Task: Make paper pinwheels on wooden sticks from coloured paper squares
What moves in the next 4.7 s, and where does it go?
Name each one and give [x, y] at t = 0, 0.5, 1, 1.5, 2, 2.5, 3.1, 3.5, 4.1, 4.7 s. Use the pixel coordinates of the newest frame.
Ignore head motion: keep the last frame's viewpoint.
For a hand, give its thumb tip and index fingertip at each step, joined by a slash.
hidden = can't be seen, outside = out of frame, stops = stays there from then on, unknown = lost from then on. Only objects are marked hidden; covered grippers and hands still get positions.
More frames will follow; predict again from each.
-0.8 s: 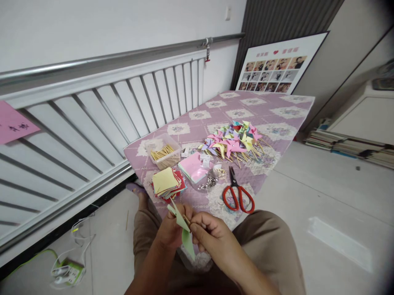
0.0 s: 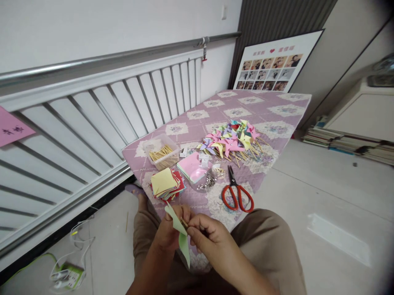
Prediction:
wooden stick: [197, 235] [197, 235] [197, 234] [198, 234] [197, 237] [197, 236] [200, 241] [201, 244] [193, 240] [193, 240]

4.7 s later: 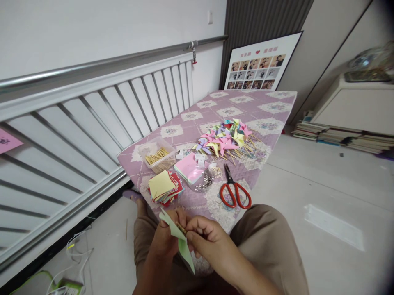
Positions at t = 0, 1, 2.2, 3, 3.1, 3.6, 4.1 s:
light green paper pinwheel: [180, 236] [178, 236] [176, 234] [185, 219] [186, 218] [187, 212] [188, 212]
wooden stick: [193, 241] [192, 241] [191, 238] [198, 237] [198, 237] [202, 237] [203, 240]
left hand: [176, 226]/[174, 228] [173, 222]/[174, 229] [176, 224]/[173, 228] [182, 215]/[179, 214] [183, 214]/[180, 212] [186, 210]/[185, 211] [187, 209]/[187, 209]
right hand: [182, 231]/[188, 238] [182, 230]/[187, 237] [184, 232]/[189, 238] [186, 222]/[193, 232] [187, 221]/[193, 231] [186, 216]/[189, 222] [188, 218]/[191, 224]

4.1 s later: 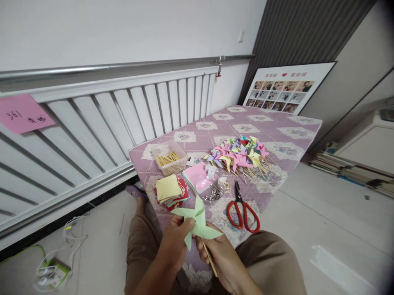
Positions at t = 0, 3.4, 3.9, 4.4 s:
light green paper pinwheel: [197, 222] [253, 164] stops
wooden stick: [209, 256] [259, 179] [258, 175] [258, 175]
right hand: [196, 228]/[197, 235] [258, 183]/[257, 184] [265, 182]/[263, 189] [262, 183]/[259, 185]

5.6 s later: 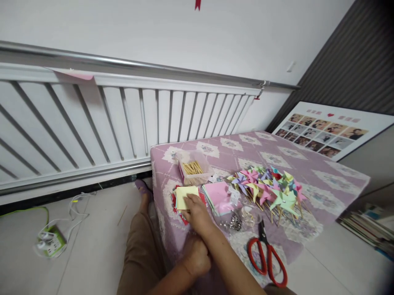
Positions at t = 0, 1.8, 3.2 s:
pale yellow paper square: [187, 197] [188, 198] [208, 241]
left hand: [214, 243]/[218, 237] [213, 246]/[219, 246] [211, 233]/[210, 231]
right hand: [183, 212]/[183, 198] [202, 195]/[199, 195] [260, 257]/[260, 249]

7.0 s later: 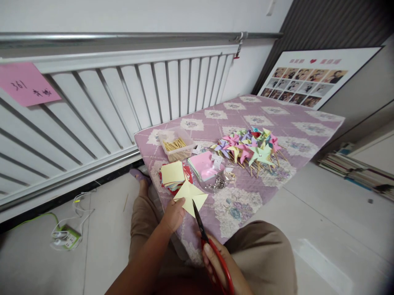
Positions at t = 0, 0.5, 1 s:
red-handled scissors: [206, 241] [206, 241] [216, 256]
right hand: [204, 243]/[196, 235] [204, 242]/[196, 235] [227, 272]/[211, 252]

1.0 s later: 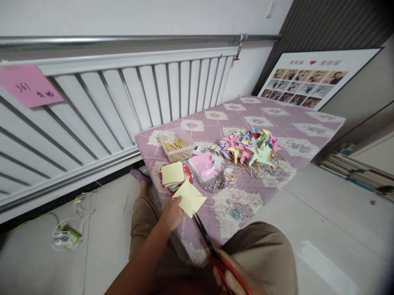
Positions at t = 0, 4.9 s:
red-handled scissors: [215, 256] [214, 226]
pale yellow paper square: [189, 198] [193, 226]
left hand: [183, 196]/[186, 191] [173, 220]/[189, 219]
right hand: [227, 272]/[211, 253] [198, 222]/[200, 211]

